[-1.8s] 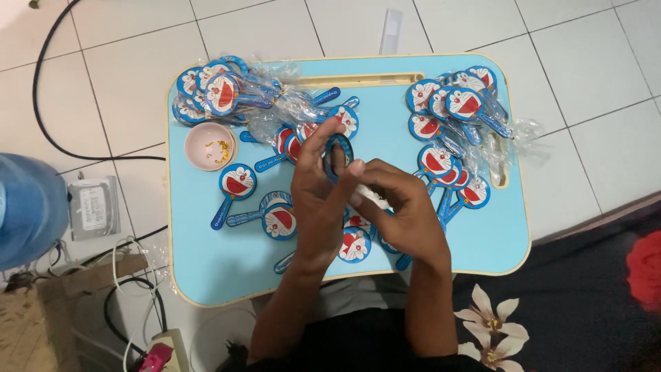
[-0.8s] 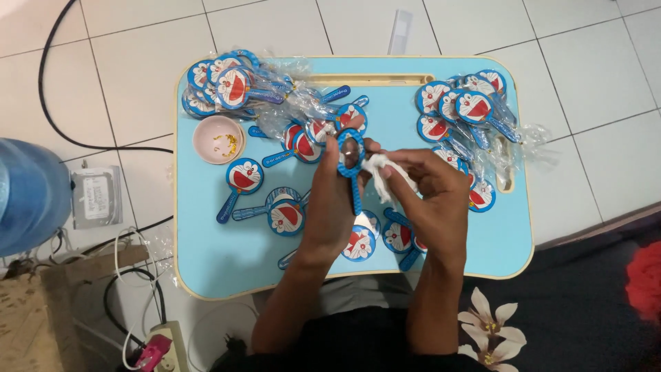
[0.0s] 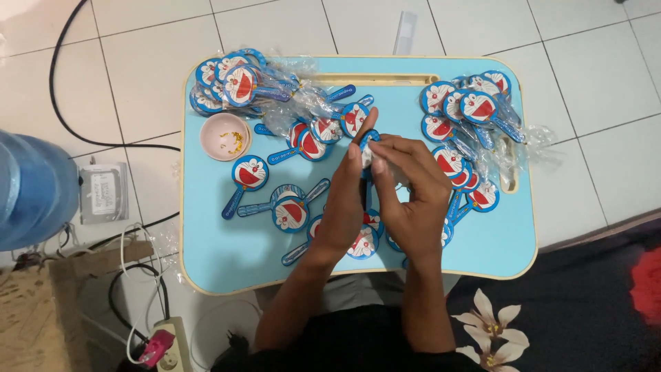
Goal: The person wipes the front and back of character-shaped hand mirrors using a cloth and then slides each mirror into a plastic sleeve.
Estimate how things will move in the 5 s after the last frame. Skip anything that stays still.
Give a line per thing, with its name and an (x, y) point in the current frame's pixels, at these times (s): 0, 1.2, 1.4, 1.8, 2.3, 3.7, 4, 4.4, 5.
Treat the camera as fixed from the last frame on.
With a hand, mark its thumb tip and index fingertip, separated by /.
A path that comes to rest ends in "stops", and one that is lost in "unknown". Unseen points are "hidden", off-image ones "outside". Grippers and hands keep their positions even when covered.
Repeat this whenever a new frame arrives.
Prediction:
blue winking Doraemon hand mirror: (367, 158) (387, 166) (382, 166) (371, 163) (376, 166) (381, 168) stops
small white cloth: (370, 157) (407, 180) (403, 181) (385, 178) (377, 174) (403, 183) (403, 185) (410, 175) (407, 171)
left hand: (346, 147)/(366, 111) (372, 154)/(392, 115) (363, 149)/(392, 118) (348, 148)/(379, 116) (353, 148)/(383, 120) (360, 152)/(392, 122) (361, 152)/(392, 124) (361, 152)/(386, 122) (362, 150)/(393, 121)
right hand: (377, 156)/(369, 144) (387, 169)/(387, 161) (383, 178)/(383, 169) (374, 182)/(372, 159) (378, 180)/(373, 176) (384, 177)/(385, 172) (385, 180)/(384, 174) (395, 166)/(392, 160) (393, 162)/(390, 154)

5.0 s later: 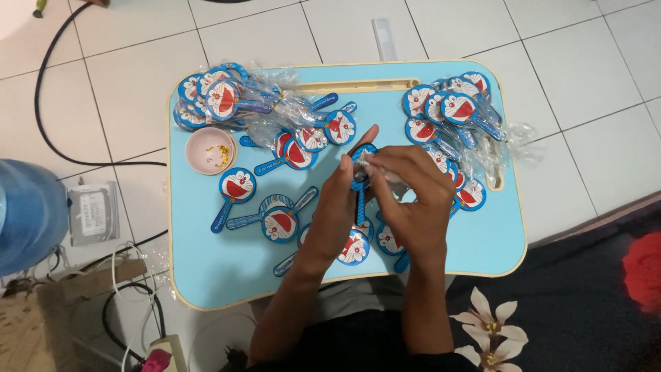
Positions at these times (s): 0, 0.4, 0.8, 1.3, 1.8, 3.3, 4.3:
blue winking Doraemon hand mirror: (362, 174) (358, 174) (363, 174) (359, 181) (360, 167) (356, 162) (359, 174)
small white cloth: (384, 174) (380, 179) (394, 168) (383, 180) (376, 190) (370, 196) (388, 178)
right hand: (371, 166)/(367, 159) (364, 171)/(362, 165) (376, 152)/(375, 141) (361, 168)/(357, 159) (349, 176)/(344, 174) (344, 174)/(341, 171) (365, 157)/(365, 152)

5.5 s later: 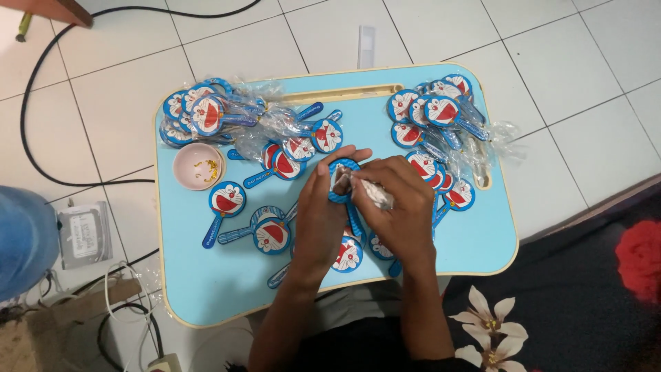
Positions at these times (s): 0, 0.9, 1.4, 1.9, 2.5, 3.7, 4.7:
blue winking Doraemon hand mirror: (344, 186) (342, 187) (342, 188) (343, 174) (343, 182) (335, 179) (311, 178)
small white cloth: (375, 193) (373, 197) (370, 185) (368, 200) (365, 216) (360, 208) (352, 215)
left hand: (316, 163)/(351, 147) (315, 163)/(348, 143) (331, 165)/(358, 141) (313, 166)/(355, 144) (312, 162)/(350, 144) (309, 167)/(336, 139) (271, 162)/(298, 128)
right hand: (355, 178)/(352, 174) (349, 182)/(348, 178) (345, 166)/(344, 161) (332, 190)/(326, 185) (338, 207)/(335, 203) (331, 194)/(326, 190) (325, 205)/(324, 201)

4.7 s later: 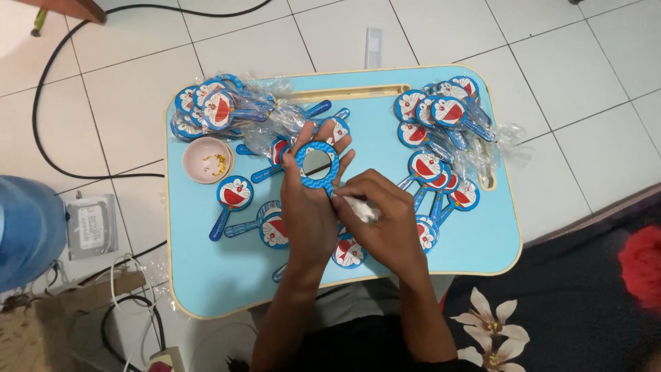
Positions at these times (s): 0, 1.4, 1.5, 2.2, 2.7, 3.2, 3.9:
blue winking Doraemon hand mirror: (320, 173) (349, 162) (349, 164) (339, 162) (338, 163) (355, 163) (346, 171)
small white cloth: (360, 209) (374, 186) (374, 215) (371, 198) (373, 205) (377, 185) (406, 195)
left hand: (282, 155)/(308, 123) (327, 151)/(363, 131) (325, 151)/(360, 134) (332, 156)/(334, 115) (303, 148)/(329, 117) (330, 150)/(354, 122) (319, 154)/(336, 126)
right hand: (334, 199)/(333, 195) (349, 180)/(345, 174) (345, 217)/(342, 215) (348, 186)/(346, 179) (345, 198)/(339, 193) (357, 171)/(354, 166) (391, 186)/(390, 181)

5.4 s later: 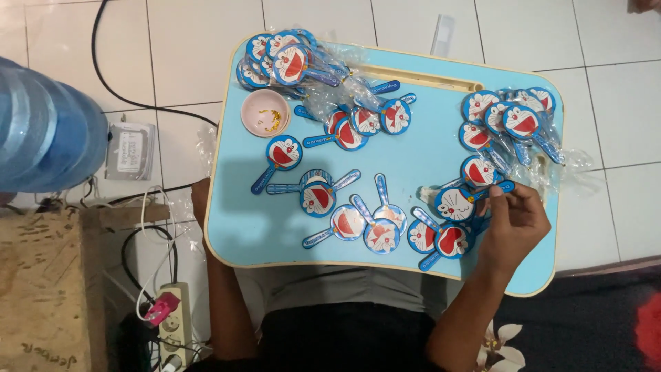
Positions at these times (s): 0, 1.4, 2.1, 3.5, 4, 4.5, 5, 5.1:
blue winking Doraemon hand mirror: (464, 200) (480, 186) (462, 166) (489, 138) (501, 137) (502, 137) (494, 136) (491, 138)
clear plastic sleeve: hidden hidden (443, 132) (423, 159) stops
left hand: (229, 188)/(212, 184) (322, 155)/(320, 148) (415, 157)/(427, 137) (417, 180)/(408, 185) stops
right hand: (494, 188)/(504, 184) (518, 172)/(529, 165) (507, 143)/(508, 140) (550, 135)/(546, 136) (564, 140)/(557, 138) (565, 139)/(557, 135) (554, 134)/(551, 130) (554, 133)/(549, 132)

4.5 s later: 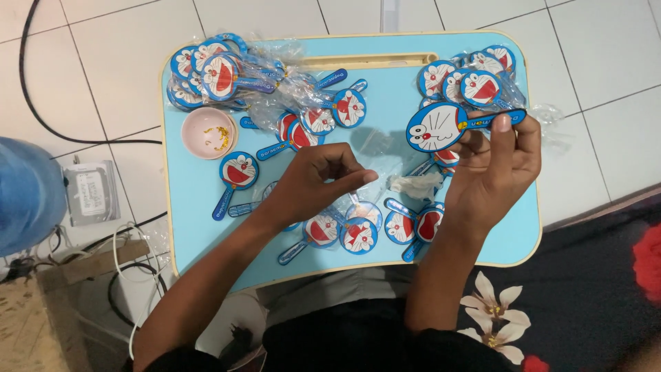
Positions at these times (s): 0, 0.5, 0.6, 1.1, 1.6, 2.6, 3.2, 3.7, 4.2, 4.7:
blue winking Doraemon hand mirror: (450, 125) (441, 126) (440, 128) (410, 147) (382, 157) (334, 174) (378, 157) (390, 147) (383, 128) (370, 148)
clear plastic sleeve: (374, 160) (374, 161) (375, 161) (366, 164) (354, 172) (354, 145) (445, 121) (458, 134) (455, 149) (455, 140)
left hand: (368, 180)/(360, 184) (369, 181)/(360, 186) (370, 181)/(361, 186) (369, 176)/(366, 180) (364, 169)/(360, 173) (341, 142)/(355, 157) (358, 189)/(351, 169) (364, 181)/(366, 166) (346, 148)/(355, 158) (361, 169)/(364, 169)
right hand: (513, 120)/(506, 115) (500, 117)/(498, 111) (500, 116)/(497, 113) (453, 120)/(476, 102) (418, 127)/(431, 113) (370, 152)/(359, 154) (459, 128)/(475, 130) (435, 131)/(432, 139) (419, 135)/(426, 151) (419, 138)/(415, 143)

